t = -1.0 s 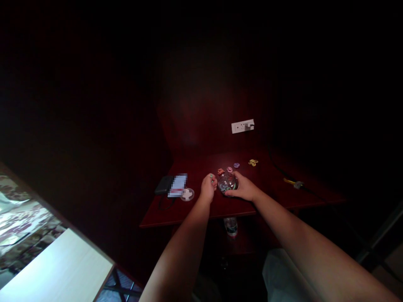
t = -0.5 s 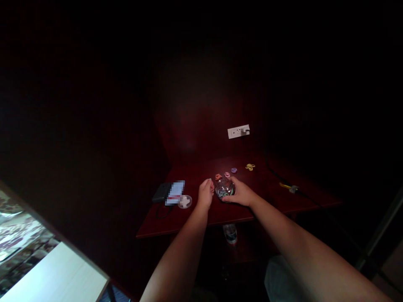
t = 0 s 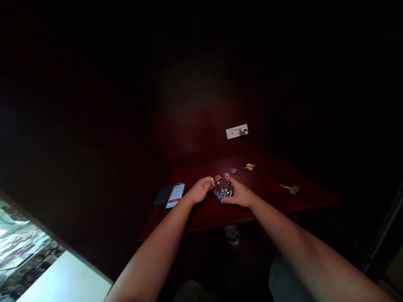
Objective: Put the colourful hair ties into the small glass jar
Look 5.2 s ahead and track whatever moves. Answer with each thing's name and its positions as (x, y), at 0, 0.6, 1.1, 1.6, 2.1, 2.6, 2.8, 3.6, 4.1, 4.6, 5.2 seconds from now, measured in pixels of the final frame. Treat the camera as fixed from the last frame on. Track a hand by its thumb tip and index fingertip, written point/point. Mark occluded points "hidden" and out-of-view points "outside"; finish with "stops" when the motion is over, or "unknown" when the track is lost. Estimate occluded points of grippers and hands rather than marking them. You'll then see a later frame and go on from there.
green hair tie: (213, 180) (214, 198) (216, 215) (216, 215) (216, 215) (216, 212) (222, 216) (214, 202) (220, 183) hidden hidden
left hand: (213, 182)/(214, 188) (222, 187)/(214, 192) (221, 177)/(216, 184) (217, 184)/(214, 186) (221, 183)/(216, 183) (215, 212)/(212, 211) (216, 207)/(212, 209) (211, 201)/(210, 202) (218, 180)/(217, 183) (206, 178)/(209, 174) (209, 180)/(210, 177)

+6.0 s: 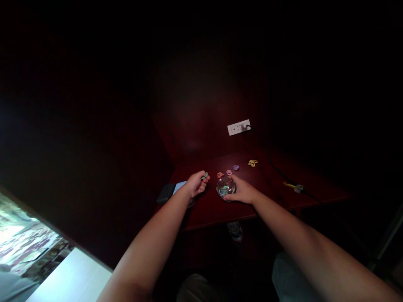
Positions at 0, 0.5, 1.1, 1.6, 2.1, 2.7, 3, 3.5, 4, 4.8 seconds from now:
green hair tie: (206, 175) (215, 178) (222, 182) (222, 184) hidden hidden hidden hidden hidden hidden
left hand: (208, 176)/(208, 178) (217, 179)/(214, 179) (222, 182)/(223, 181) (223, 179)/(225, 181) (212, 177)/(220, 176) (214, 186)/(216, 189) (215, 189)/(217, 194) (212, 186)/(213, 192) (209, 186)/(213, 185) (217, 179)/(218, 184)

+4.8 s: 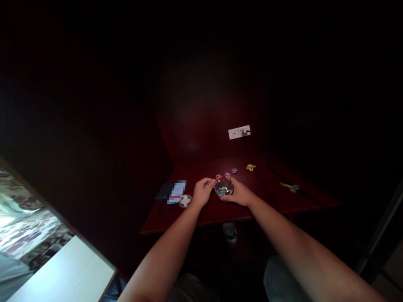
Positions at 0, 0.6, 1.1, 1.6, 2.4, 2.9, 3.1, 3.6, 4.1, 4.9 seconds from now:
green hair tie: hidden hidden (205, 189) (210, 187) (218, 184) hidden hidden hidden hidden hidden
bunch of orange hair ties: (219, 176) (219, 176) (219, 176) (219, 176) (219, 176) (219, 176) (219, 176) (219, 175) (214, 176) (205, 177)
left hand: (215, 180)/(216, 185) (208, 179)/(213, 185) (209, 187)/(210, 182) (211, 183)/(210, 185) (219, 183)/(217, 181) (211, 178)/(214, 175) (215, 182)/(212, 173) (222, 177)/(223, 174) (220, 178)/(220, 180) (210, 175)/(211, 173)
right hand: (222, 199)/(222, 180) (222, 199)/(222, 179) (222, 199)/(223, 180) (222, 198)/(223, 181) (222, 198)/(222, 179) (222, 198)/(223, 181) (225, 195)/(232, 181) (225, 192)/(234, 181) (225, 193)/(234, 182) (220, 192)/(225, 179)

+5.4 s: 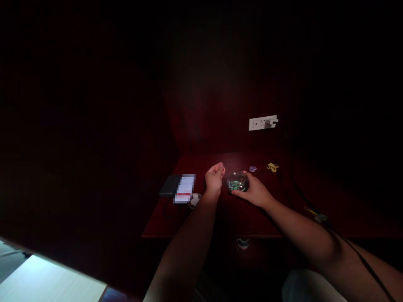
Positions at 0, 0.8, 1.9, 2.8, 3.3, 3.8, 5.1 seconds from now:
bunch of orange hair ties: (219, 169) (238, 172) (241, 174) hidden hidden hidden (240, 168)
left hand: (224, 166)/(223, 163) (242, 173)/(239, 169) (245, 172)/(239, 176) (248, 175)/(239, 178) (250, 166)/(237, 177) (238, 169)/(236, 175) (244, 176)/(239, 175)

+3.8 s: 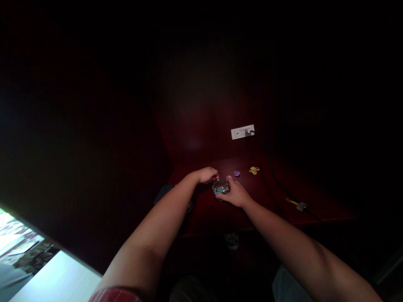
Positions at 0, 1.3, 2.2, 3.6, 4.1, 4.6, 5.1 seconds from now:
left hand: (219, 174)/(217, 179) (222, 180)/(220, 179) (214, 175)/(218, 176) (221, 179)/(219, 177) (226, 178)/(217, 181) (220, 175)/(215, 179) (215, 177)/(215, 178)

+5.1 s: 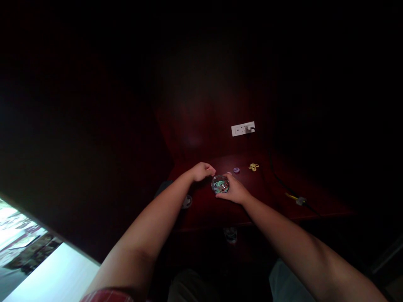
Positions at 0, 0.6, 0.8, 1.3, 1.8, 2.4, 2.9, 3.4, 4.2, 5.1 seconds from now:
left hand: (215, 173)/(215, 174) (220, 174)/(218, 175) (220, 174)/(219, 175) (212, 166)/(211, 174) (206, 181)/(210, 184) (204, 182)/(204, 192) (205, 185)/(209, 185) (213, 173)/(213, 180) (204, 181)/(203, 191) (207, 180)/(207, 187)

